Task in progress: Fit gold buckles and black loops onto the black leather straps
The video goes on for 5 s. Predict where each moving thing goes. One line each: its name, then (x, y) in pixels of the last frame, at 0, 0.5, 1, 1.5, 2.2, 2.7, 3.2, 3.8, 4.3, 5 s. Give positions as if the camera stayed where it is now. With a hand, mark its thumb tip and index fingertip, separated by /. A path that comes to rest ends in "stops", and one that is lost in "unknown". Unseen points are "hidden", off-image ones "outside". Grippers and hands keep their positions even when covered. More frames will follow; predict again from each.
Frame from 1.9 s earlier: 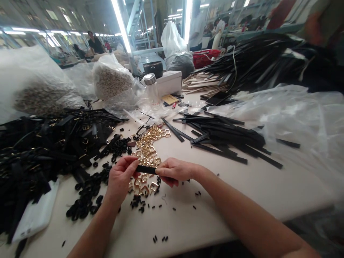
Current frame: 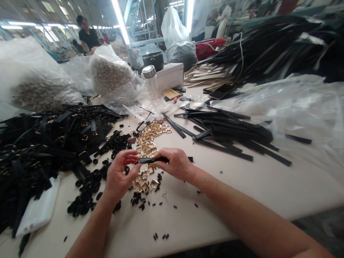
black keeper loop: hidden hidden hidden hidden hidden (119, 173) (127, 175) (136, 165) (131, 158) (146, 159)
left hand: (139, 164)/(134, 152) (142, 166)/(140, 162) (141, 162)/(139, 156) (145, 162)/(143, 151) (143, 163)/(142, 147) (115, 173)/(115, 174) (124, 175)/(126, 175) (128, 169)/(132, 167) (126, 165)/(130, 166) (149, 158)/(148, 154)
right hand: (153, 164)/(154, 160) (154, 163)/(152, 158) (155, 159)/(156, 160) (149, 168)/(150, 163) (151, 165)/(156, 167) (157, 160)/(161, 163) (157, 161)/(161, 163) (158, 161)/(160, 162) (159, 160)/(160, 162) (155, 159)/(157, 160)

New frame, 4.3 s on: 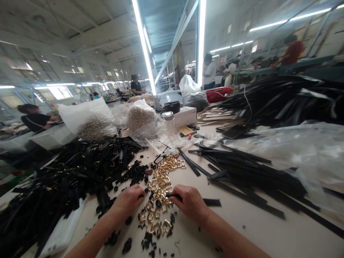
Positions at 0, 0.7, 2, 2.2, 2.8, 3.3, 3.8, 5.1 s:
black keeper loop: (146, 191) (161, 194) (167, 195) (166, 195) hidden hidden hidden hidden
left hand: (142, 198)/(145, 199) (164, 194)/(163, 189) (168, 197)/(166, 194) (164, 194)/(160, 191) (157, 202)/(156, 204) (164, 210)/(167, 210) (166, 199)/(165, 202) (155, 186)/(155, 186)
right hand: (173, 198)/(174, 200) (169, 196)/(171, 197) (164, 199)/(164, 191) (167, 199)/(169, 197) (174, 191)/(174, 192) (172, 194)/(174, 196) (172, 193)/(174, 196) (169, 196)/(168, 196)

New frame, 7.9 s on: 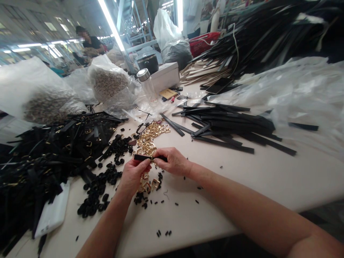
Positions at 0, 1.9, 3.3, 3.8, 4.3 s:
black leather strap: (161, 158) hidden hidden hidden (144, 157)

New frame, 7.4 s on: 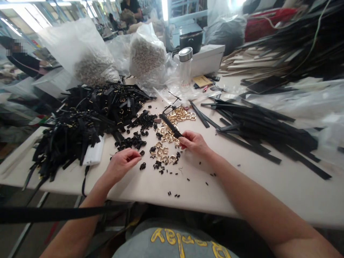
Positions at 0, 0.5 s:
black leather strap: (178, 135) (165, 141)
black keeper loop: (142, 153) (140, 166)
left hand: (140, 158)/(140, 159) (138, 169)/(140, 166)
right hand: (177, 139)/(181, 141) (164, 148)/(169, 149)

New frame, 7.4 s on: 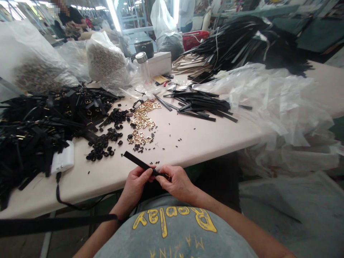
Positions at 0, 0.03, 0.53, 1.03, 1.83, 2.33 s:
black leather strap: (153, 171) (153, 171) (158, 171) (153, 170) (148, 175) (51, 128)
gold buckle: hidden hidden (161, 172) (157, 171) (155, 174) (63, 124)
left hand: (152, 169)/(154, 166) (152, 170)/(154, 166) (157, 171)/(159, 169) (155, 170)/(156, 168) (154, 176)/(154, 174) (49, 138)/(50, 139)

